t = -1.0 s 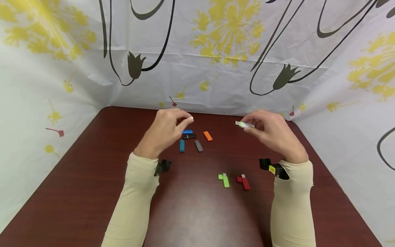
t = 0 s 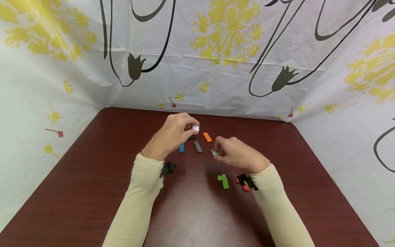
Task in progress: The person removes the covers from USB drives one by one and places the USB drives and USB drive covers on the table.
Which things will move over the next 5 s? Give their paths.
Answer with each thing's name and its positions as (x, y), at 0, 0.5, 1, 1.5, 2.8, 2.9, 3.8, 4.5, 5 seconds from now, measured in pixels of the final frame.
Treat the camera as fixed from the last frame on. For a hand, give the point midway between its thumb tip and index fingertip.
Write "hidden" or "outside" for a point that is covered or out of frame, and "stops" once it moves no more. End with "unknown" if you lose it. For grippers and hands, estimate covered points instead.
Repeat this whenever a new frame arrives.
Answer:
white USB drive: (215, 154) (213, 169) (212, 183) stops
white USB cap: (196, 128) (195, 128) (196, 128) (196, 128) (198, 130) (199, 132) (205, 144) (205, 175) (206, 177)
left hand: (203, 130) (203, 129) (203, 130) (203, 130) (205, 133) (206, 134) (211, 146) (208, 176) (210, 180)
right hand: (220, 156) (217, 175) (216, 184) (215, 185) (215, 148) (216, 146) (231, 142) (233, 140) (234, 141)

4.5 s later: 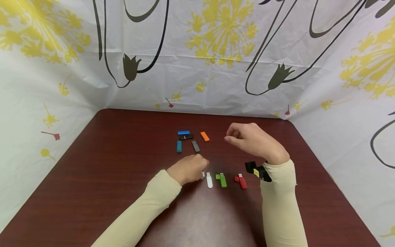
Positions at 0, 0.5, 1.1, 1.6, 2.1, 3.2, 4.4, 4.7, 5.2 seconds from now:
gray USB drive: (196, 147) (196, 147) (196, 147) (196, 147) (196, 147) (196, 147) (199, 138) (200, 136) (204, 135)
gray USB cap: (194, 142) (194, 142) (194, 142) (194, 142) (194, 142) hidden (197, 136) stops
left hand: (206, 176) (207, 179) (209, 179) (196, 153) (190, 137) (197, 134) (195, 134) (196, 137) (203, 138)
right hand: (230, 140) (231, 140) (230, 140) (230, 139) (219, 136) (199, 145) (206, 140) (208, 138) (209, 136)

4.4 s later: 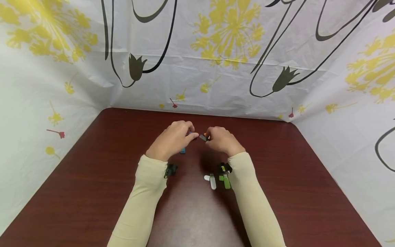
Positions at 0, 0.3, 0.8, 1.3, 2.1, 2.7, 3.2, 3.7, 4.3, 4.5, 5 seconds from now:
gray USB drive: (204, 139) (206, 137) (210, 136) (211, 136) (213, 136) (214, 138) (217, 138) (214, 136) hidden hidden hidden
gray USB cap: (201, 137) (202, 135) (202, 136) (202, 136) (203, 136) (204, 138) (197, 134) stops
left hand: (200, 135) (201, 137) (208, 139) (208, 138) (210, 138) (210, 140) (204, 136) stops
right hand: (211, 141) (213, 139) (214, 138) (211, 139) (211, 139) (212, 141) (216, 140) (218, 139) (203, 169) (202, 174) (196, 181)

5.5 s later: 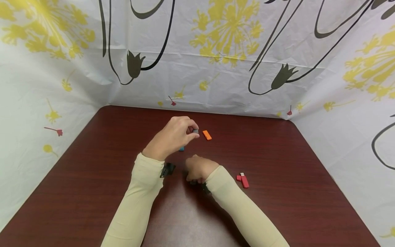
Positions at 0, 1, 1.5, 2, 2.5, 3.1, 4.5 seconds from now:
gray USB cap: (196, 131) (195, 131) (191, 134) hidden hidden hidden (188, 173)
left hand: (202, 134) (200, 134) (196, 137) (191, 164) (191, 174) (193, 174) (187, 130)
right hand: (193, 181) (208, 141) (224, 129) (228, 129) (229, 131) (228, 133) (213, 126)

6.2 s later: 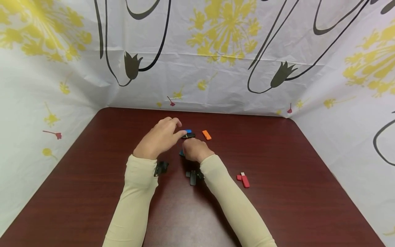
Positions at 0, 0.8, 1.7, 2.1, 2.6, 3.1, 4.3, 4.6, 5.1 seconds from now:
teal USB drive: (182, 152) (191, 139) (211, 130) (210, 131) (212, 131) (215, 130) (236, 143) (237, 151) (241, 165)
teal USB cap: hidden (187, 138) (203, 129) stops
left hand: (186, 130) (188, 130) (207, 132) stops
right hand: (191, 154) (196, 142) (214, 132) (211, 132) (209, 134) (214, 133) (243, 150) (243, 156) (244, 162)

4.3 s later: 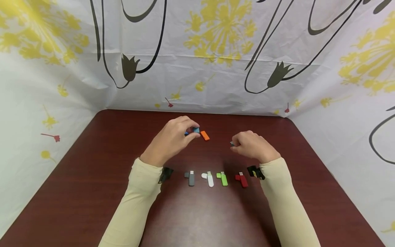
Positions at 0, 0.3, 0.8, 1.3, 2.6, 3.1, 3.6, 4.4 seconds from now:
teal USB drive: (233, 143) (234, 151) (238, 165) stops
teal USB cap: (197, 130) (197, 131) (198, 130) (198, 131) (204, 136) (216, 140) (233, 146) hidden
left hand: (203, 134) (204, 134) (204, 134) (205, 134) (210, 138) (221, 142) (237, 148) (236, 159)
right hand: (240, 150) (241, 156) (242, 162) (242, 162) (228, 130) (231, 126) (235, 126) (237, 126)

